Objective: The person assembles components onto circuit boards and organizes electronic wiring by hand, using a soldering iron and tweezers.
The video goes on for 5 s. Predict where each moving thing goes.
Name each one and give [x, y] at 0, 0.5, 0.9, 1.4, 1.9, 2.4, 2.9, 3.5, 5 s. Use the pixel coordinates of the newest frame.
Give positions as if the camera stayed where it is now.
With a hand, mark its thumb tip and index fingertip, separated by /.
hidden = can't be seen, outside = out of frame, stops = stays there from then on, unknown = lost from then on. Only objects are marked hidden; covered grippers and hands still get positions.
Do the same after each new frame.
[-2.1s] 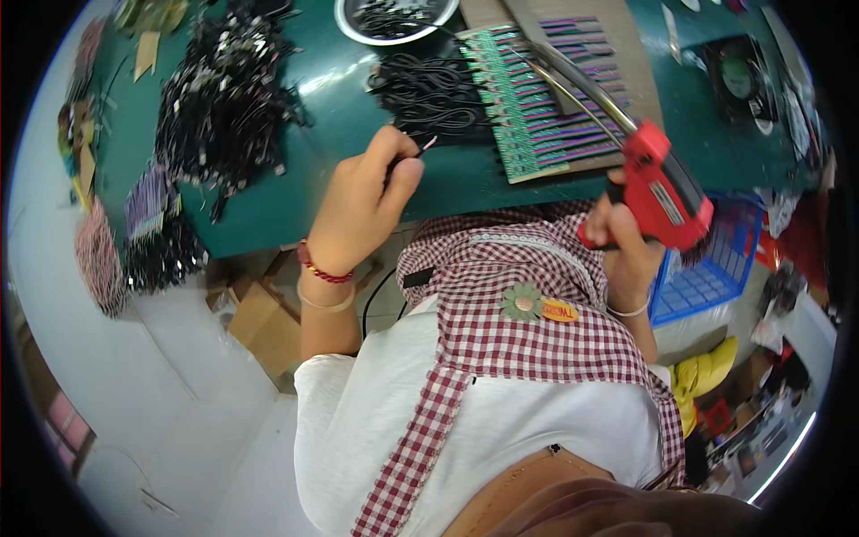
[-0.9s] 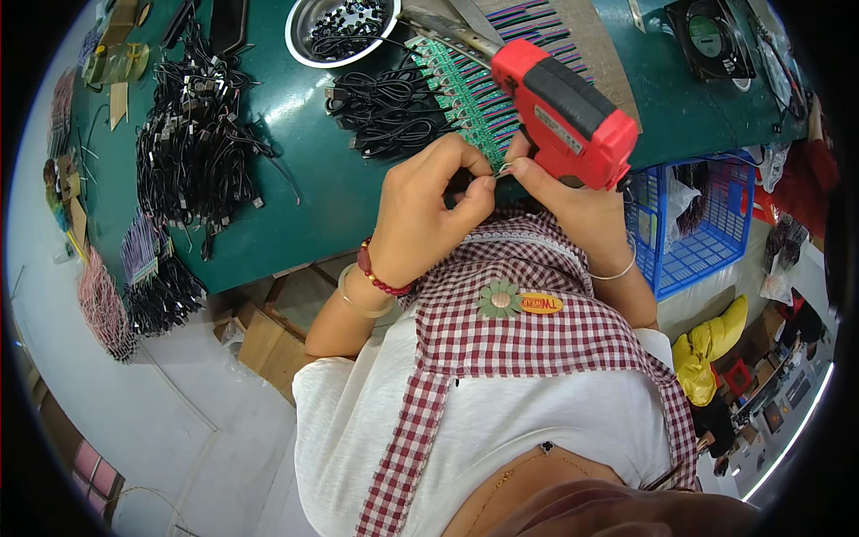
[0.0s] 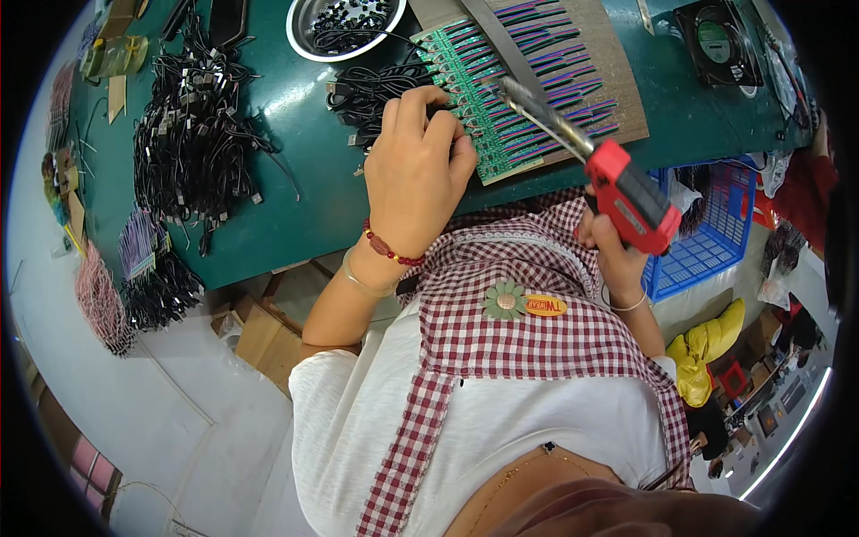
red soldering gun: [620, 188] [609, 226] [615, 230] [612, 232] [612, 235] [615, 237] [627, 232] [670, 205] [594, 118]
black USB cable: [432, 114] [431, 115] [433, 114] [387, 131] [370, 135] [366, 132] [365, 131] [401, 139] [401, 139]
left hand: [457, 139]/[451, 135] [458, 139]/[452, 135] [456, 137]/[452, 136] [460, 137]/[459, 129] [461, 137]/[466, 124] [462, 136]/[467, 123] [461, 138]/[467, 123] [314, 140]/[307, 121] [500, 189]/[493, 182]
right hand: [595, 217]/[596, 185] [583, 250]/[584, 247] [586, 256]/[585, 248] [581, 259]/[584, 248] [581, 263]/[583, 249] [582, 264]/[584, 249] [593, 257]/[591, 242] [645, 228]/[637, 191] [524, 177]/[537, 127]

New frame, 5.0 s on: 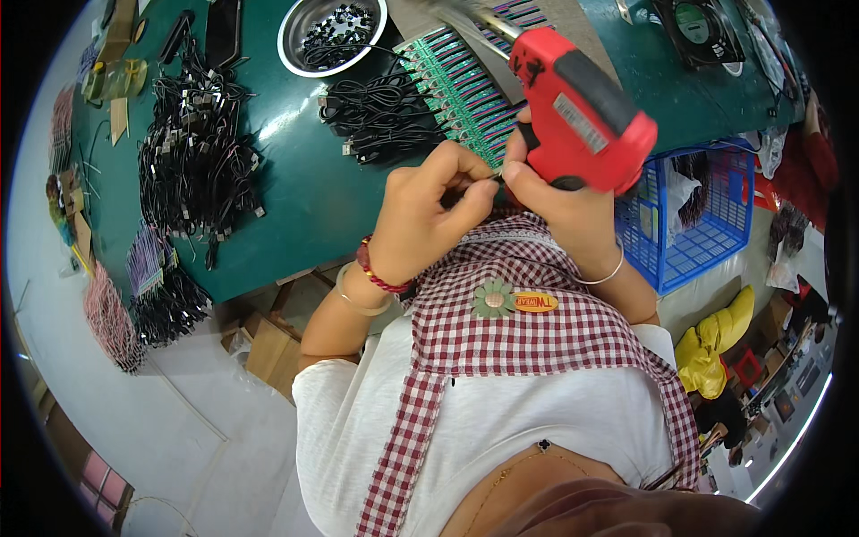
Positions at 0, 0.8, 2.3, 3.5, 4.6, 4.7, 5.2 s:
red soldering gun: [570, 107] [579, 129] [604, 224] [600, 238] [655, 191] stops
black USB cable: [456, 192] [465, 193] [366, 166] [363, 162] [387, 166] stops
black USB cable: hidden hidden hidden hidden [216, 154] [226, 154] [300, 170]
left hand: [486, 186]/[480, 180] [492, 186]/[490, 192] [451, 150]/[451, 146] [453, 148]/[453, 140] [246, 150]/[231, 143] [246, 158]/[236, 152] [332, 145]/[335, 114]
right hand: [507, 171]/[517, 122] [515, 180]/[512, 167] [575, 255]/[577, 241] [575, 263]/[581, 250] [630, 217]/[620, 186] [630, 214]/[619, 183] [624, 211]/[611, 175]

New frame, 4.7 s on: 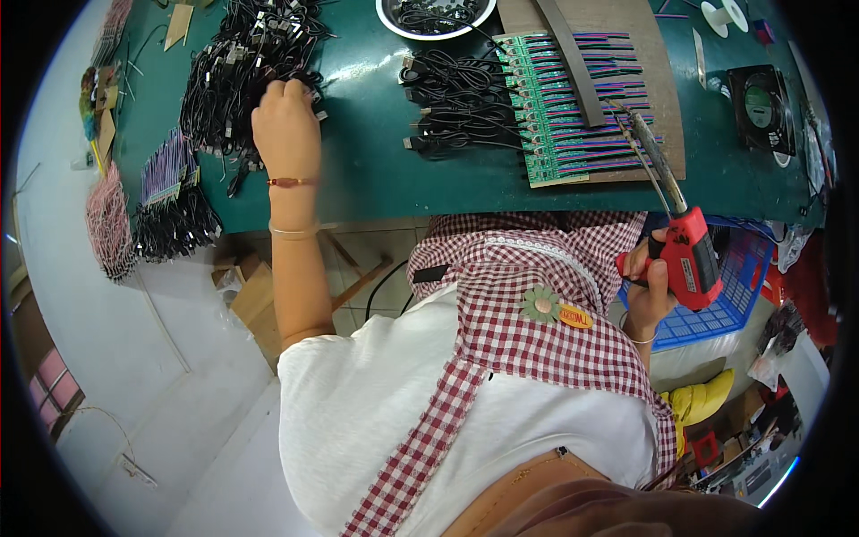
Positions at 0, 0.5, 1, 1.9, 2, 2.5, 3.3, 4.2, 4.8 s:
red soldering gun: [687, 247] [687, 241] [673, 223] [632, 147] [636, 149] [657, 172] [633, 150] [633, 276] [637, 281]
black USB cable: [289, 83] [368, 119] [363, 104] [518, 184] [520, 185] [515, 184] [529, 191] [485, 155] [457, 170]
left hand: [307, 93]/[299, 84] [407, 105]/[421, 76] [381, 89]/[379, 89] [535, 179]/[532, 170] [539, 182]/[536, 174] [537, 171]/[536, 167] [548, 182]/[540, 180] [521, 159]/[515, 159] [522, 160]/[516, 161]
right hand: [661, 260]/[658, 229] [660, 255]/[655, 219] [639, 245]/[635, 206] [570, 182]/[571, 170] [571, 187]/[573, 177] [588, 191]/[599, 173] [572, 181]/[578, 174] [599, 292]/[603, 283] [600, 297]/[606, 286]

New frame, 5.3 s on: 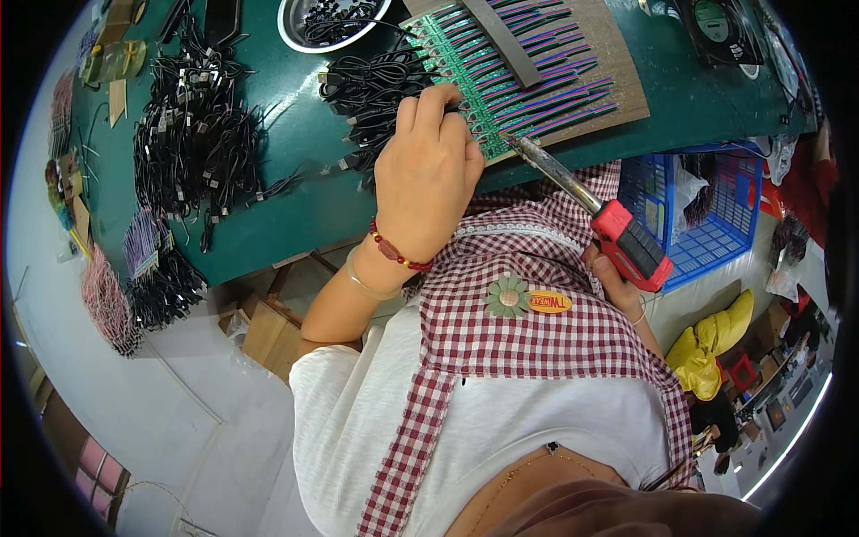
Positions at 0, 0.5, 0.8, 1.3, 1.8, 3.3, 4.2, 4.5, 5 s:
red soldering gun: [621, 236] [613, 239] [630, 236] [653, 221] [671, 186] [569, 136] [584, 109] [574, 125] [566, 123]
black USB cable: [376, 175] [377, 170] [375, 170] [411, 170] [411, 170] hidden hidden hidden hidden
black USB cable: hidden hidden hidden hidden [312, 164] [477, 186] [467, 179] [463, 196] [465, 189]
left hand: [463, 142]/[458, 141] [468, 141]/[466, 136] [468, 141]/[465, 135] [351, 156]/[345, 134] [293, 179]/[294, 160] [507, 180]/[499, 175] [495, 166]/[493, 180] [494, 180]/[493, 193] [498, 177]/[491, 180]
right hand: [589, 260]/[591, 252] [583, 264]/[588, 250] [596, 259]/[595, 251] [624, 244]/[619, 206] [622, 207]/[624, 171] [528, 183]/[538, 162] [535, 164]/[535, 138] [519, 186]/[528, 132] [521, 183]/[528, 157]

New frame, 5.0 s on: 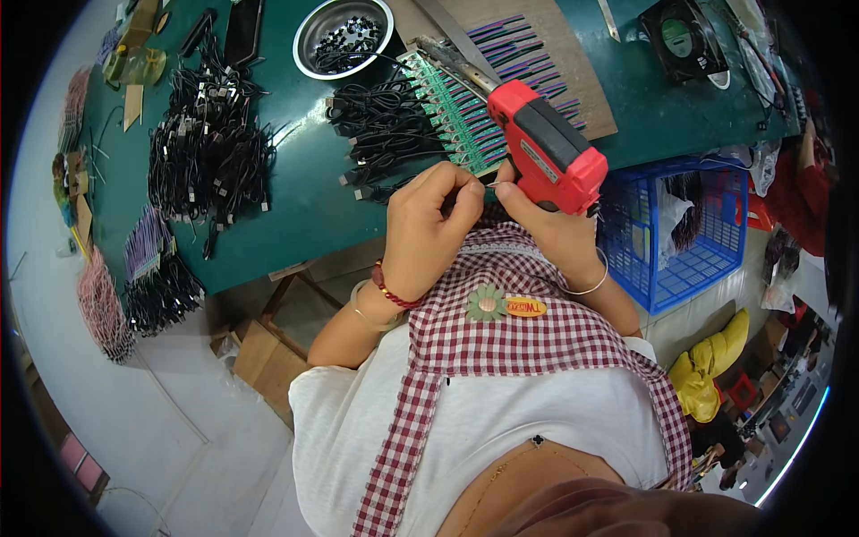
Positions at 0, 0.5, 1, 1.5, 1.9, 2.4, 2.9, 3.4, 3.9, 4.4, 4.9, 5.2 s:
red soldering gun: [537, 140] [530, 138] [564, 129] [573, 131] [611, 231] [592, 245] [601, 250] [595, 252] [594, 253] [591, 253] [589, 241] [594, 227]
black USB cable: [450, 201] [465, 207] [452, 198] [441, 176] [437, 162] [433, 161] [432, 162] [431, 162] [430, 159] [432, 159] [428, 165] [429, 166]
left hand: [479, 190]/[473, 194] [484, 197]/[476, 198] [469, 185]/[467, 178] [462, 177]/[460, 171] [457, 172]/[454, 169] [456, 172]/[451, 169] [457, 171]/[449, 169] [456, 173]/[451, 170] [456, 170]/[451, 166] [458, 173]/[451, 167] [454, 173]/[447, 166] [449, 177]/[441, 174]
right hand: [499, 194]/[505, 172] [502, 186]/[506, 171] [523, 169]/[519, 157] [530, 165]/[525, 160] [584, 255]/[584, 231] [570, 268]/[570, 261] [572, 274]/[574, 266] [568, 277]/[571, 268] [566, 277]/[570, 267] [566, 277]/[571, 269] [567, 266]/[569, 248] [574, 255]/[573, 237]

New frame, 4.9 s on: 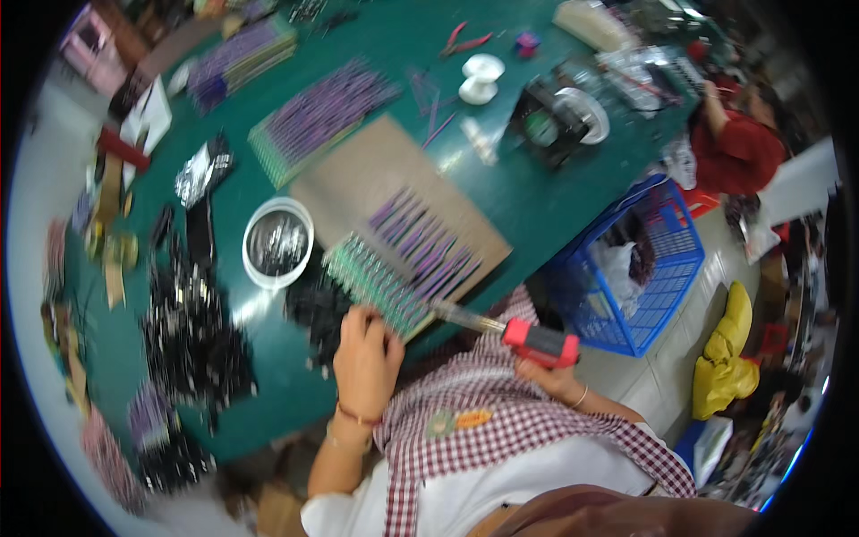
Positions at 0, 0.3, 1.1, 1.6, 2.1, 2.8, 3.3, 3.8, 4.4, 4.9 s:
red soldering gun: [530, 341] [526, 330] [460, 229] [445, 228] stops
steel bowl of small parts: [278, 243] [278, 243] [278, 243] [278, 243] [278, 243] [278, 243] [278, 243] [278, 243] [259, 253] [235, 244]
left hand: [392, 336]/[384, 332] [389, 339]/[382, 339] [389, 343]/[383, 338] [349, 275]/[331, 247] [336, 258]/[323, 258] [330, 254]/[316, 259] [333, 253]/[317, 260] [322, 249]/[305, 257] [327, 262]/[307, 266] [337, 256]/[324, 269]
right hand: [519, 370]/[516, 354] [516, 361]/[512, 346] [458, 257]/[436, 243] [435, 255]/[421, 243] stops

